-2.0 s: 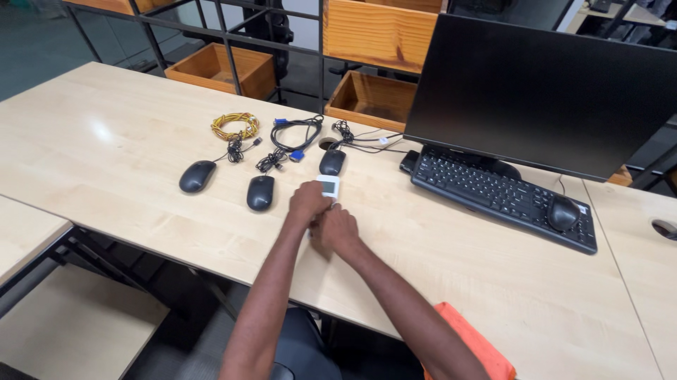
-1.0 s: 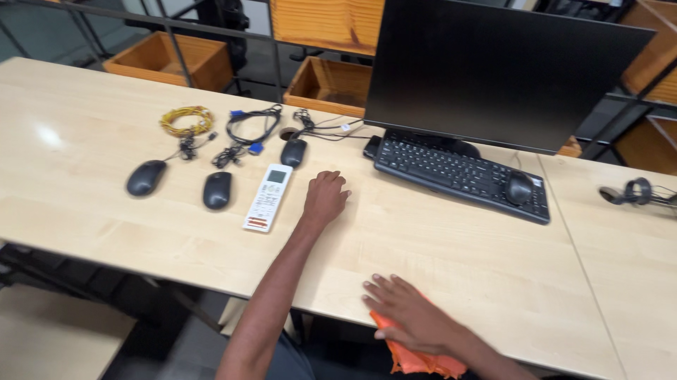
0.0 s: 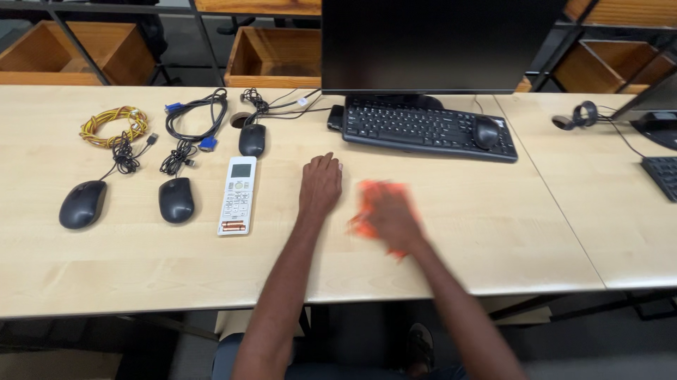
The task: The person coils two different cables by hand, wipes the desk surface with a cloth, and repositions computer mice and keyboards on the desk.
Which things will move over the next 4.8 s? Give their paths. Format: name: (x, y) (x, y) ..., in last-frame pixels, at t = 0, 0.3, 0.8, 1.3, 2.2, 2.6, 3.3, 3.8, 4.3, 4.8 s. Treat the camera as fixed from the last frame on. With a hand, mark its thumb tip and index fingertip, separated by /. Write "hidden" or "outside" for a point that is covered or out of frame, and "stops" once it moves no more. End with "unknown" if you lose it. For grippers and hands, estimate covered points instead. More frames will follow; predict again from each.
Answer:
orange cloth: (383, 214) (470, 233) (353, 255) (228, 294) (4, 254) outside outside (3, 261) outside (20, 236)
left hand: (340, 168)/(336, 163) (346, 181)/(344, 178) (295, 258)/(300, 248) (142, 290)/(145, 280) outside outside outside outside outside outside
right hand: (366, 219)/(368, 194) (447, 227)/(458, 209) (319, 265)/(329, 230) (167, 339)/(158, 297) outside outside outside outside outside outside

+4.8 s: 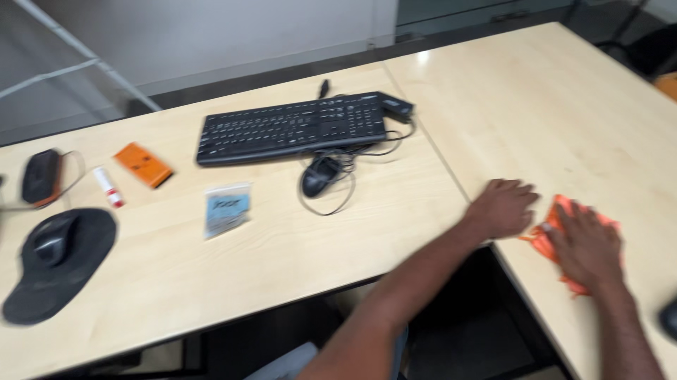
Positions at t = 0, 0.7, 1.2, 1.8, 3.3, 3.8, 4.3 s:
orange cloth: (574, 241) (580, 258) (526, 269) (460, 281) (364, 265) (377, 247) (394, 231)
black wired mouse with loose cord: (320, 175) (320, 175) (320, 175) (320, 175) (320, 175) (331, 185) (294, 176)
small plastic bag with blue Joor label: (227, 209) (227, 209) (227, 209) (227, 209) (201, 235) (170, 222) (170, 222)
left hand: (528, 215)/(534, 195) (536, 231)/(537, 216) (459, 245)/(469, 231) (299, 275)/(302, 272) (251, 253)/(244, 229) (342, 192)/(332, 171) (313, 195)/(313, 167)
right hand: (544, 229)/(561, 203) (546, 249)/(544, 228) (472, 231)/(473, 209) (400, 237)/(400, 213) (339, 270)/(336, 236) (359, 250)/(355, 226) (372, 168)/(377, 139)

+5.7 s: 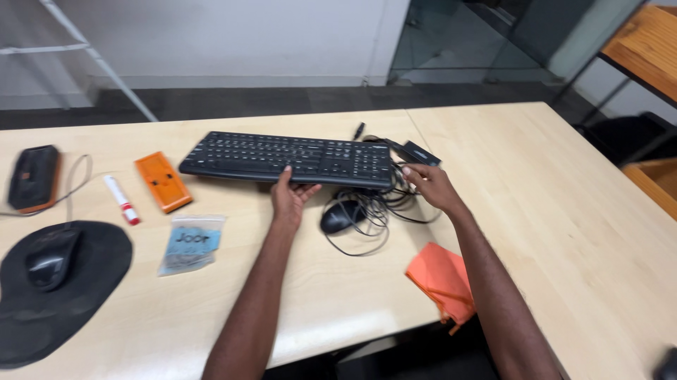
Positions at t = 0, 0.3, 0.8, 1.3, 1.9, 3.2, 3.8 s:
black Logitech keyboard: (286, 160) (258, 149) (274, 153) (247, 149) (254, 142) (257, 153) (248, 164)
black power adapter with cord: (421, 155) (421, 155) (412, 158) (446, 161) (418, 160) (398, 161) (398, 161)
coiled black video cable: hidden (364, 171) (364, 171) (364, 171) (364, 171) (395, 101) (615, 113)
left hand: (288, 167)/(300, 169) (258, 161)/(273, 159) (266, 167)/(282, 165) (243, 162)/(259, 161) (244, 159)/(260, 156) (257, 167)/(272, 165) (272, 171)/(280, 175)
right hand: (405, 170)/(402, 170) (432, 194)/(440, 180) (414, 172)/(432, 156) (444, 175)/(462, 174) (394, 159)/(394, 147) (437, 102)/(451, 90) (602, 143)/(598, 146)

